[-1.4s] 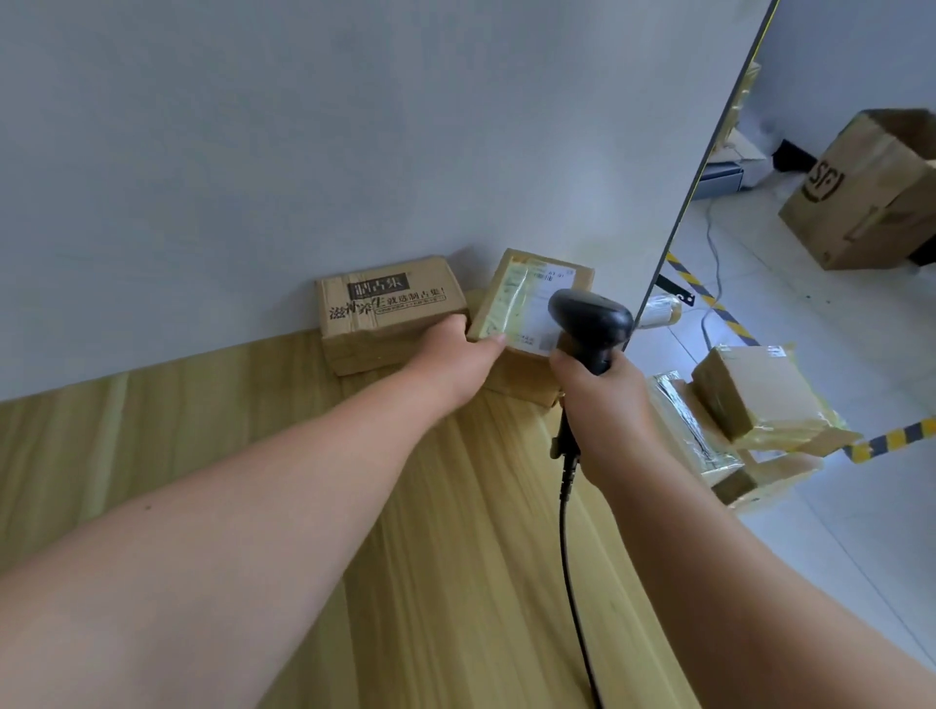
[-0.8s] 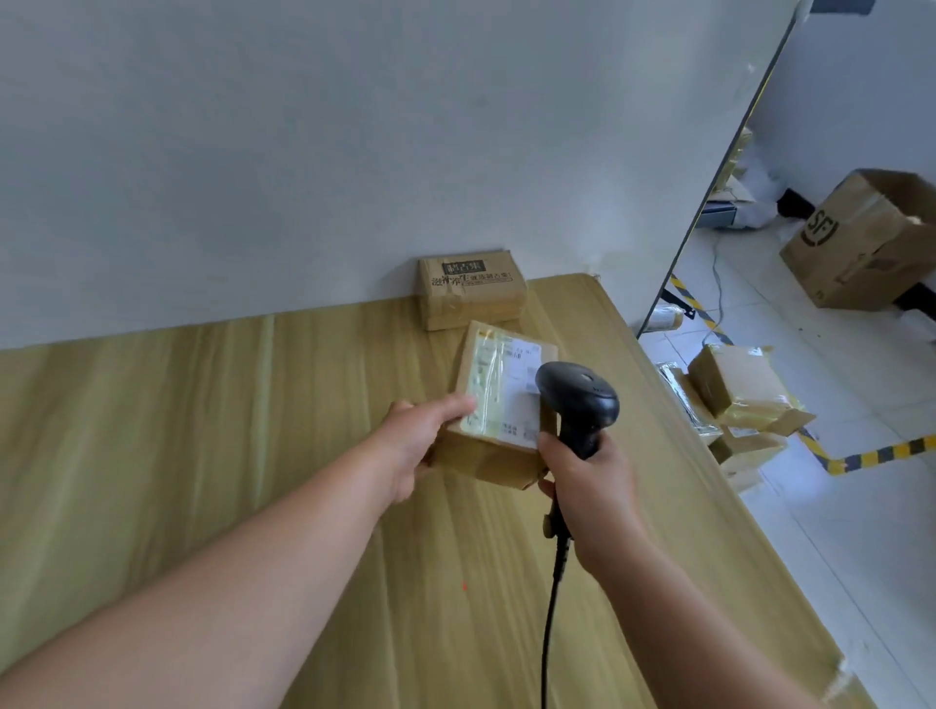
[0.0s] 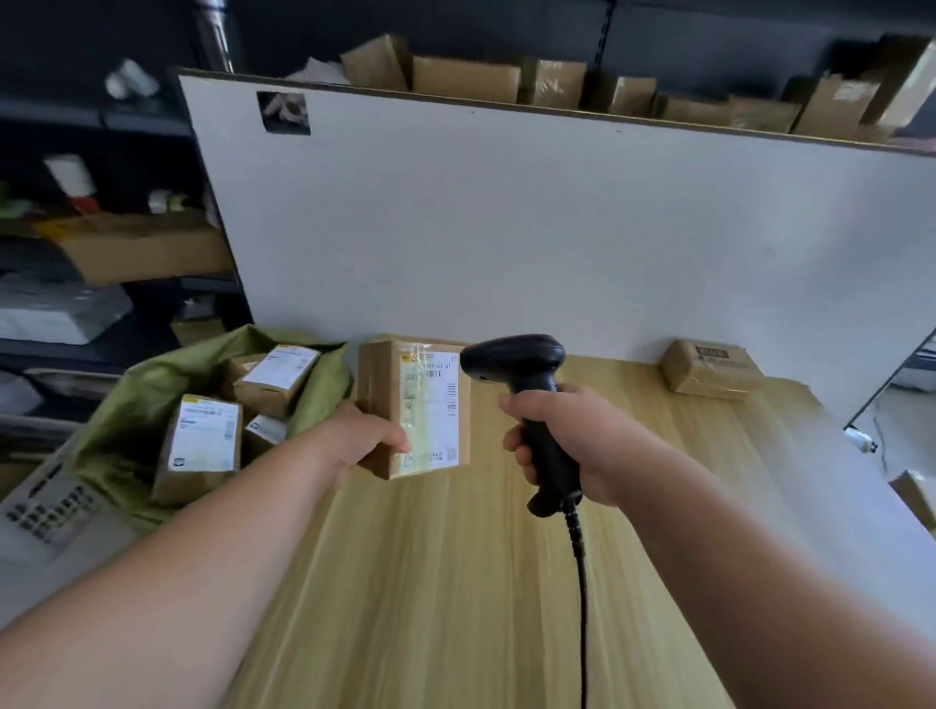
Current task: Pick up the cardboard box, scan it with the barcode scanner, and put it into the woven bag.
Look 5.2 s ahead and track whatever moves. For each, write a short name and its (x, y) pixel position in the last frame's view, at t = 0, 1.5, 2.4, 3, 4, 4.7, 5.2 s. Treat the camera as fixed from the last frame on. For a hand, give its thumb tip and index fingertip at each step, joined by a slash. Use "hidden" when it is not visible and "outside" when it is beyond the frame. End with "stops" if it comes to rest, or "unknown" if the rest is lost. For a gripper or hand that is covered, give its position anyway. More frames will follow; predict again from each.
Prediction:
cardboard box with yellow-taped label: (414, 406) (489, 514) (488, 532) (482, 530) (514, 521) (520, 517) (469, 488)
black barcode scanner: (532, 402) (555, 504) (551, 487) (548, 498) (584, 488) (589, 479) (536, 479)
left hand: (411, 452)/(389, 419) (487, 529)/(421, 477) (472, 556)/(436, 490) (469, 545)/(428, 491) (495, 541)/(452, 494) (486, 524)/(438, 468) (438, 472)/(421, 455)
right hand: (498, 405)/(506, 411) (533, 523)/(541, 506) (529, 505)/(538, 496) (521, 517)/(535, 522) (555, 504)/(578, 516) (560, 480)/(568, 481) (507, 482)/(510, 482)

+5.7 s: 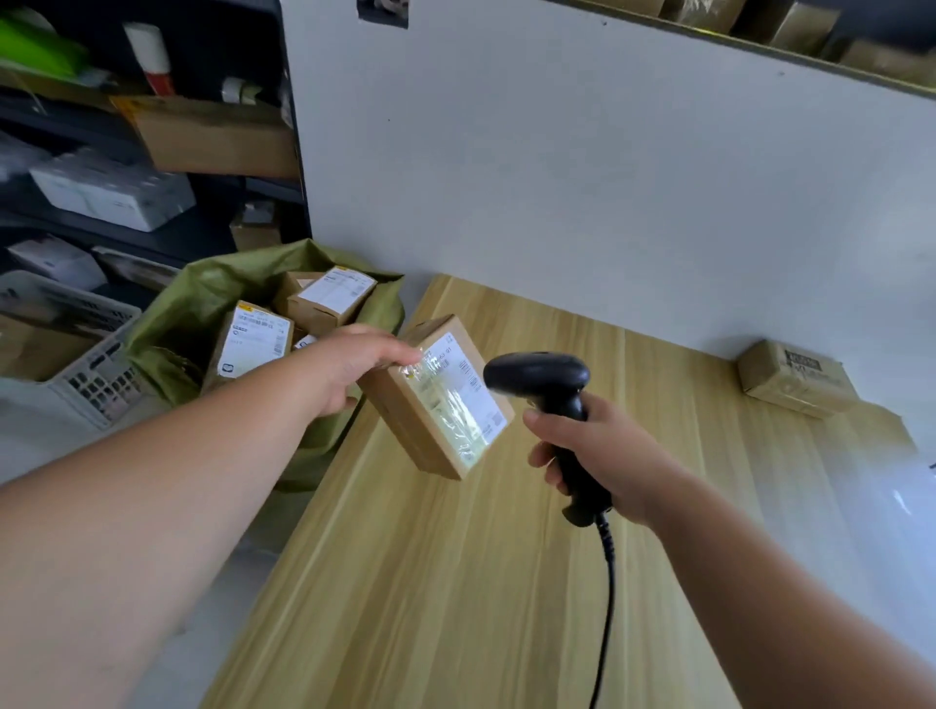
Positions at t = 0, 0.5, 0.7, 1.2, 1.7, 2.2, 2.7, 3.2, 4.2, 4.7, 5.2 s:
cardboard box with yellow-taped label: (437, 396) (407, 389) (393, 384) (310, 305) (258, 328) (232, 333) (212, 336) (239, 344) stops
black barcode scanner: (557, 412) (529, 359) (509, 347) (430, 313) (290, 315) (264, 314) (234, 323) (286, 338) (894, 447) outside (875, 402)
green woven bag: (256, 351) (256, 351) (256, 351) (256, 351) (256, 351) (257, 390) (246, 377) (243, 382) (257, 338) stops
left hand: (423, 360)/(410, 348) (395, 343)/(382, 335) (381, 337)/(366, 327) (267, 265)/(256, 275) (215, 294)/(213, 325) (167, 379)/(141, 398) (138, 378)/(153, 377) (147, 361)/(117, 371) (727, 406)/(697, 360) (825, 389)/(783, 355) (791, 390)/(760, 357)
right hand: (521, 417)/(528, 420) (492, 377)/(519, 389) (476, 365)/(502, 377) (396, 320)/(409, 320) (274, 338)/(286, 328) (257, 338)/(269, 336) (222, 342)/(244, 339) (257, 352)/(275, 351) (865, 460)/(873, 460) (922, 406)/(926, 411) (853, 398)/(855, 402)

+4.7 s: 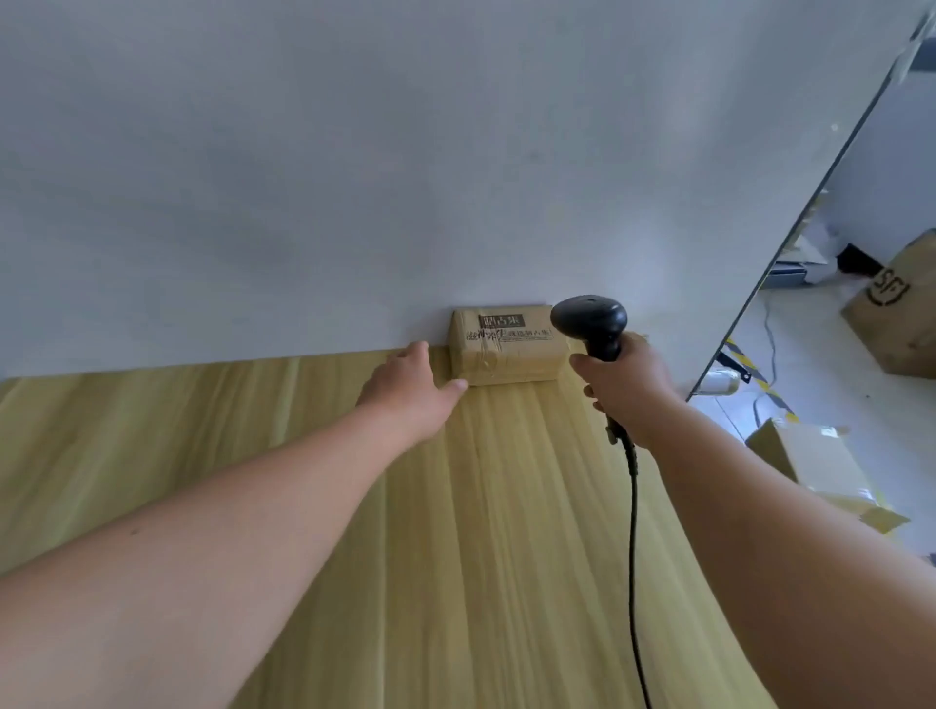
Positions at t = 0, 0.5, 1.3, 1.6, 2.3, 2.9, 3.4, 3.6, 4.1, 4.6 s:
cardboard box with black print and handwriting: (507, 344) (501, 345) (208, 565) outside outside outside outside outside outside outside
black barcode scanner: (597, 339) (570, 351) (363, 552) outside outside outside outside outside hidden outside
left hand: (463, 375)/(419, 341) (482, 368)/(450, 335) (61, 658)/(99, 572) outside unknown
right hand: (576, 354)/(583, 359) (546, 353)/(552, 357) (259, 587)/(293, 576) outside unknown

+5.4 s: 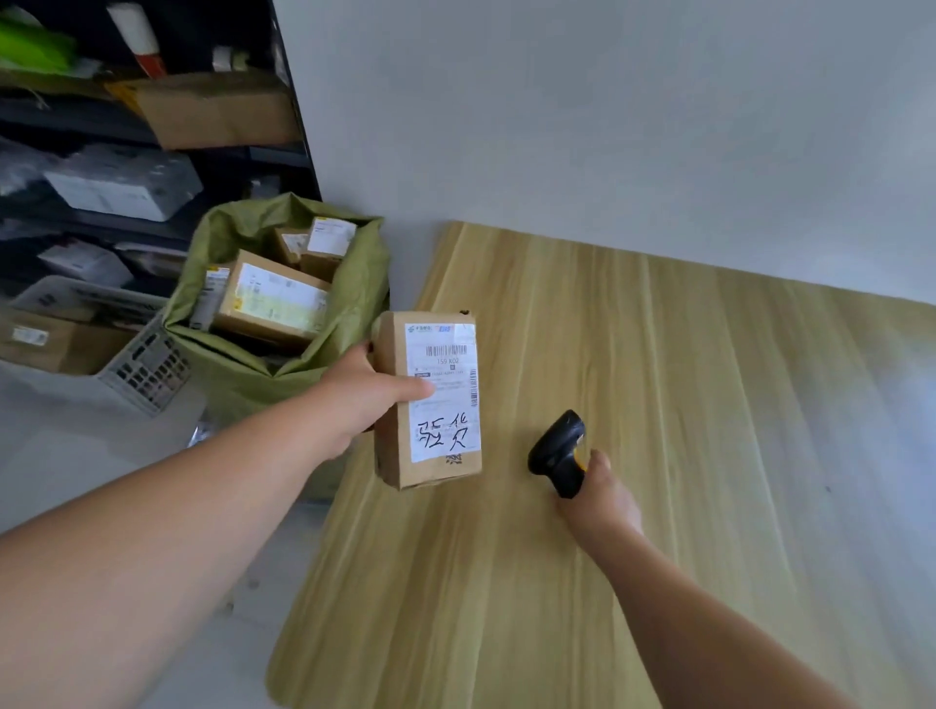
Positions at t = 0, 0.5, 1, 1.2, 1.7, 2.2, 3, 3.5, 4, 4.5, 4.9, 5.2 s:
cardboard box with black print and handwriting: (429, 398) (386, 364) (320, 291) (306, 261) (274, 218) (272, 266) (277, 259) stops
green woven bag: (278, 329) (278, 329) (278, 329) (257, 341) (280, 329) (293, 331) (298, 302) (300, 302) (282, 289) (252, 280) (259, 292) (252, 283)
left hand: (432, 384)/(407, 350) (360, 351)/(354, 337) (251, 242)/(262, 271) (189, 223)/(179, 217) (215, 216)/(192, 208) (192, 235)/(201, 231) (207, 161)/(203, 177) (207, 183)/(204, 189) (186, 273)/(180, 275) (139, 216)/(158, 204) (163, 246)/(177, 238) (197, 316)/(232, 298)
right hand: (567, 496)/(592, 460) (479, 373)/(510, 367) (330, 292)/(344, 281) (314, 248)/(325, 249) (262, 178)/(275, 189) (264, 231)/(292, 233) (365, 198)/(364, 208) (363, 204)/(375, 211) (342, 292)/(361, 299) (353, 256)/(348, 266) (341, 278)/(342, 288) (269, 287)/(299, 259)

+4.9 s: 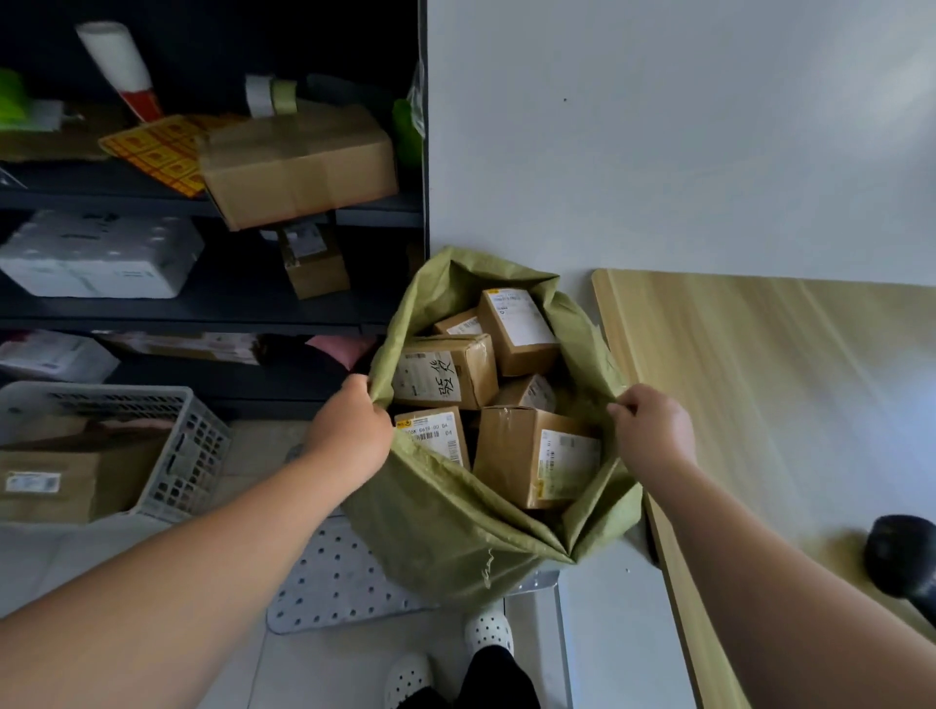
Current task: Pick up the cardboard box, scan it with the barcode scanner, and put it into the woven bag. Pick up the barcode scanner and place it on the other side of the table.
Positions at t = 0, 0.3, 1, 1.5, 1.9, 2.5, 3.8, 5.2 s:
cardboard box with yellow-taped label: (537, 458) (537, 458) (522, 442) (537, 445) (537, 445) (537, 445) (537, 445) hidden
black barcode scanner: (907, 563) (907, 563) (907, 563) (907, 563) (907, 563) (907, 563) outside outside
green woven bag: (490, 431) (498, 427) (484, 428) (470, 423) (470, 423) (470, 423) (470, 423) hidden
left hand: (370, 402)/(366, 379) (490, 509)/(484, 457) (476, 482)/(454, 468) (541, 482)/(527, 414) (846, 666)/(785, 542) outside outside outside
right hand: (617, 403)/(612, 413) (537, 435)/(548, 385) (529, 453)/(523, 430) (599, 482)/(597, 439) outside/(928, 622) outside outside outside

